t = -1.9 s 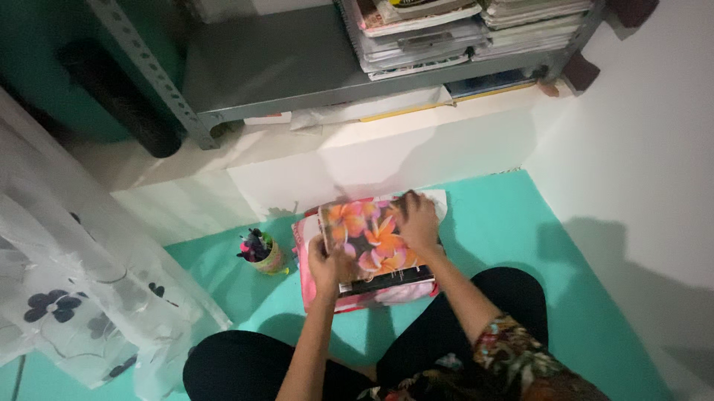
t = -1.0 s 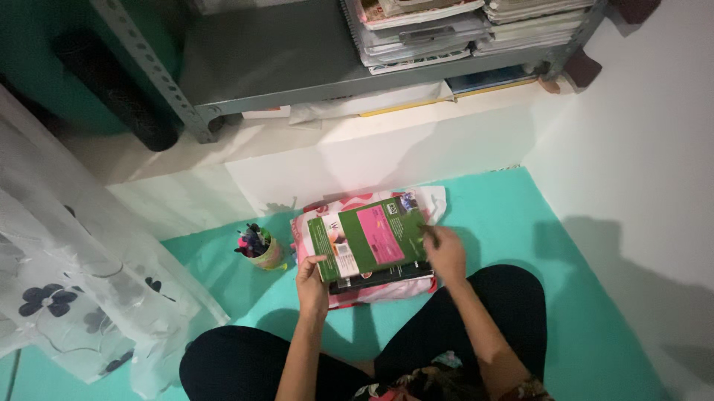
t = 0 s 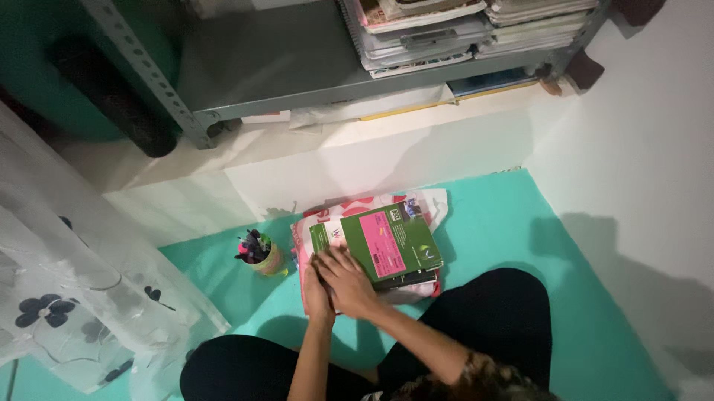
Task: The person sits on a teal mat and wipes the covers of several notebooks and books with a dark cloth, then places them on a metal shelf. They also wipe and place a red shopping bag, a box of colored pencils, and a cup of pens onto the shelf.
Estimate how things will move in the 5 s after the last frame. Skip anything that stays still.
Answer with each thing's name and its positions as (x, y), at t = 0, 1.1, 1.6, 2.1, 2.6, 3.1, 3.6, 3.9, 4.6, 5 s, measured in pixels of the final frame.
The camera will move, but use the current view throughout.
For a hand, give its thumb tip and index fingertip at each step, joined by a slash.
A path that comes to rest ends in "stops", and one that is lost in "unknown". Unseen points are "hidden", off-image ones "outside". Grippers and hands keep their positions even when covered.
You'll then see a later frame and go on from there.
green notebook with floral front cover: (376, 245) (397, 259) (430, 175) outside outside stops
black English grammar book: (404, 280) (404, 280) (404, 280) (404, 280) (404, 280) (404, 280) (375, 250) stops
dark brown cloth: (327, 267) (445, 228) (503, 205) (487, 42) outside (447, 88) (381, 238) (358, 231) (373, 216) (358, 279)
left hand: (312, 269)/(316, 255) (337, 254)/(333, 236) (307, 151)/(330, 140) (394, 20)/outside (414, 4)/outside (346, 146)/(336, 134) (330, 260)/(325, 255) (333, 259)/(332, 260) (328, 261)/(333, 256) (329, 259)/(330, 254)
right hand: (331, 277)/(324, 257) (429, 233)/(446, 218) (488, 190)/(488, 172) (487, 7)/outside outside (452, 61)/(458, 61) (372, 253)/(380, 235) (354, 246)/(354, 236) (368, 232)/(368, 213) (349, 302)/(359, 275)

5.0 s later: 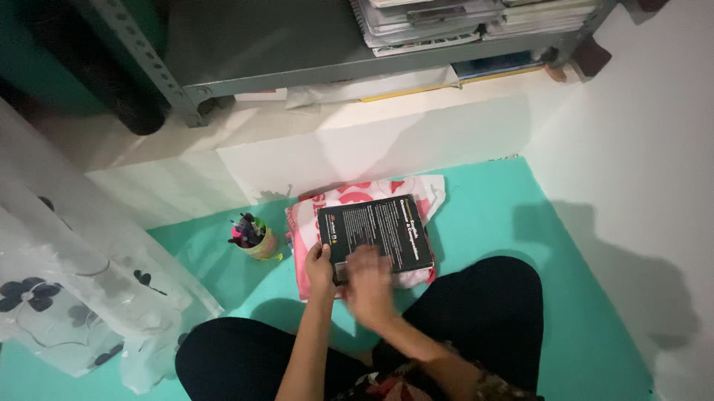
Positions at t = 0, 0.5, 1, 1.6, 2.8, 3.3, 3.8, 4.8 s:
black English grammar book: (375, 237) (379, 235) (397, 236) (380, 241) (395, 230) outside outside hidden
blue MetLife diary: hidden (346, 217) (346, 217) (346, 217) (346, 217) (346, 217) (346, 217) (383, 239)
dark brown cloth: (357, 265) (386, 259) (407, 189) (353, 223) (456, 229) (507, 87) outside (347, 253)
left hand: (326, 244)/(327, 239) (339, 240)/(324, 247) (361, 224)/(358, 215) (325, 237)/(337, 242) (349, 206)/(337, 192) outside (378, 41)/(383, 42) (331, 235)/(329, 254)
right hand: (348, 288)/(358, 261) (390, 280)/(382, 246) (395, 209)/(398, 179) (351, 245)/(348, 226) (443, 222)/(437, 212) (516, 37)/(507, 21) outside (347, 274)/(352, 250)

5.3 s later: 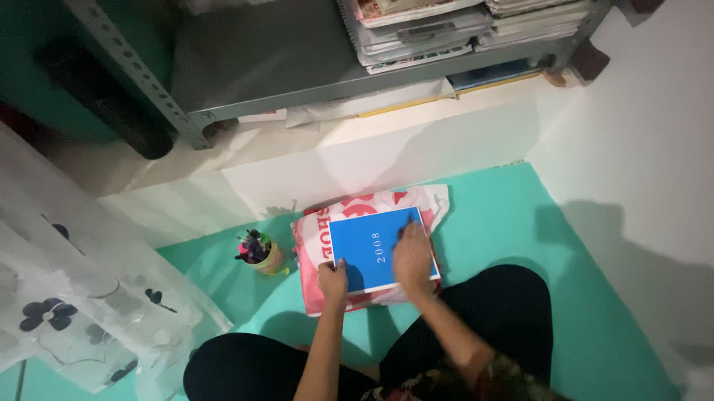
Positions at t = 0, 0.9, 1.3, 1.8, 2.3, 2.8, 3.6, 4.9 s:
blue MetLife diary: (383, 248) (384, 248) (384, 251) (400, 245) (393, 235) (386, 248) (387, 248) (394, 246)
dark brown cloth: (406, 228) (347, 261) (426, 229) (437, 258) (441, 229) (402, 230) (366, 247) (454, 246)
left hand: (341, 259)/(333, 265) (322, 248)/(329, 267) (324, 245)/(328, 265) (336, 232)/(350, 243) (334, 237)/(321, 238) (343, 252)/(355, 253) (332, 256)/(352, 256) (347, 243)/(353, 246)
right hand: (402, 241)/(411, 224) (346, 276)/(340, 254) (418, 230)/(432, 219) (453, 235)/(437, 242) (458, 223)/(445, 212) (400, 227)/(410, 225) (363, 267)/(367, 246) (436, 240)/(433, 237)

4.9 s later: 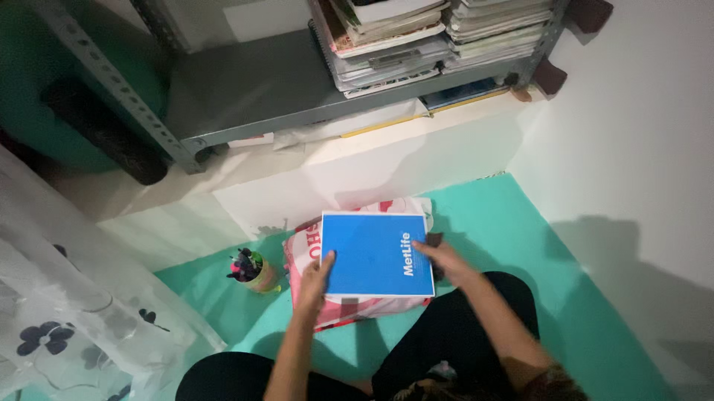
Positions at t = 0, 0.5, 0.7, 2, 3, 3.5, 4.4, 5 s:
blue MetLife diary: (376, 254) (399, 63) outside hidden hidden hidden hidden hidden
dark brown cloth: (435, 252) (473, 128) (458, 38) (358, 239) (343, 233) (343, 280) (462, 244) (452, 245)
left hand: (332, 254)/(339, 257) (293, 101)/(312, 98) (324, 59)/(341, 55) (307, 278)/(300, 289) (315, 286)/(298, 287) (311, 283)/(299, 284) (303, 297)/(297, 304) (302, 302)/(301, 311)
right hand: (417, 247)/(415, 245) (468, 94)/(463, 83) outside (350, 251)/(359, 234) (352, 242)/(345, 235) (353, 286)/(350, 279) (409, 226)/(413, 229) (452, 242)/(464, 232)

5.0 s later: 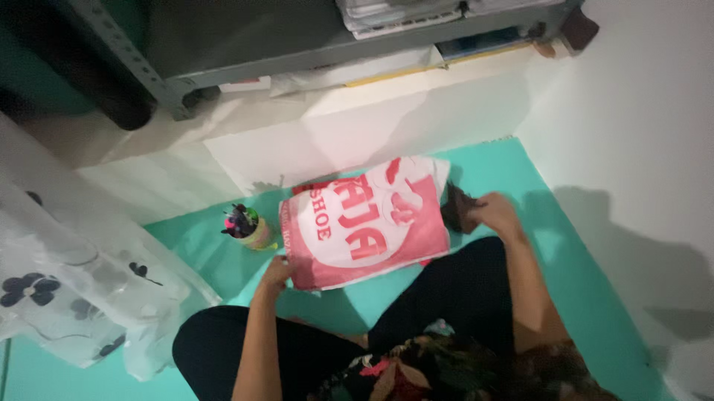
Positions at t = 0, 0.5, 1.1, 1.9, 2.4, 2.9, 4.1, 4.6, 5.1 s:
white and pink shoe-store bag: (364, 225) (367, 225) (366, 215) (304, 78) outside outside outside stops
red Seven-11 shopping bag: (312, 186) (312, 186) (312, 186) (312, 186) (312, 186) (312, 186) (312, 186) (364, 229) (370, 227)
left hand: (303, 261)/(301, 270) (321, 241)/(318, 254) (340, 232)/(330, 204) (211, 58)/(217, 33) (210, 25)/(202, 20) (188, 8)/(176, 12) (319, 170)/(311, 152) (324, 253)/(299, 259) (329, 243)/(306, 253)
right hand: (461, 206)/(473, 196) (407, 226)/(423, 222) (424, 206)/(436, 203) (406, 124)/(399, 120) outside outside (353, 125)/(357, 102) (411, 224)/(428, 214) (468, 201)/(483, 184)

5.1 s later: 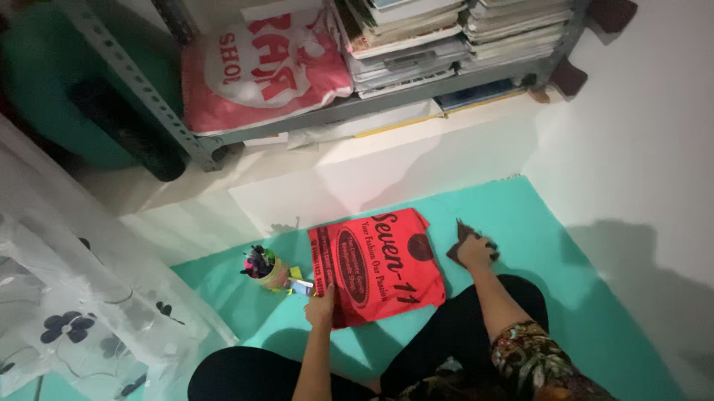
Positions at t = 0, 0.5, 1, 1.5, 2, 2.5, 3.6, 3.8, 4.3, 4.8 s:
red Seven-11 shopping bag: (375, 265) (377, 268) (376, 266) (375, 266) (371, 257) (303, 127) (267, 77) (259, 77) stops
dark brown cloth: (469, 244) (337, 289) (389, 235) (450, 234) (447, 243) (447, 243) (447, 243) (447, 243) (446, 241) (393, 244)
left hand: (334, 282)/(312, 292) (329, 282)/(325, 278) (332, 283)/(331, 278) (340, 289)/(337, 280) (340, 266)/(334, 249) (189, 156)/(205, 137) (300, 211)/(306, 212) (341, 255)/(339, 258) (361, 279)/(326, 279) (366, 266)/(363, 260)
right hand: (467, 239)/(481, 222) (343, 295)/(333, 283) (381, 249)/(388, 232) (436, 238)/(441, 232) (416, 249)/(404, 257) (389, 114)/(380, 104) (322, 45)/(331, 32) (349, 101)/(359, 86) (443, 249)/(455, 237) (399, 258)/(400, 234)

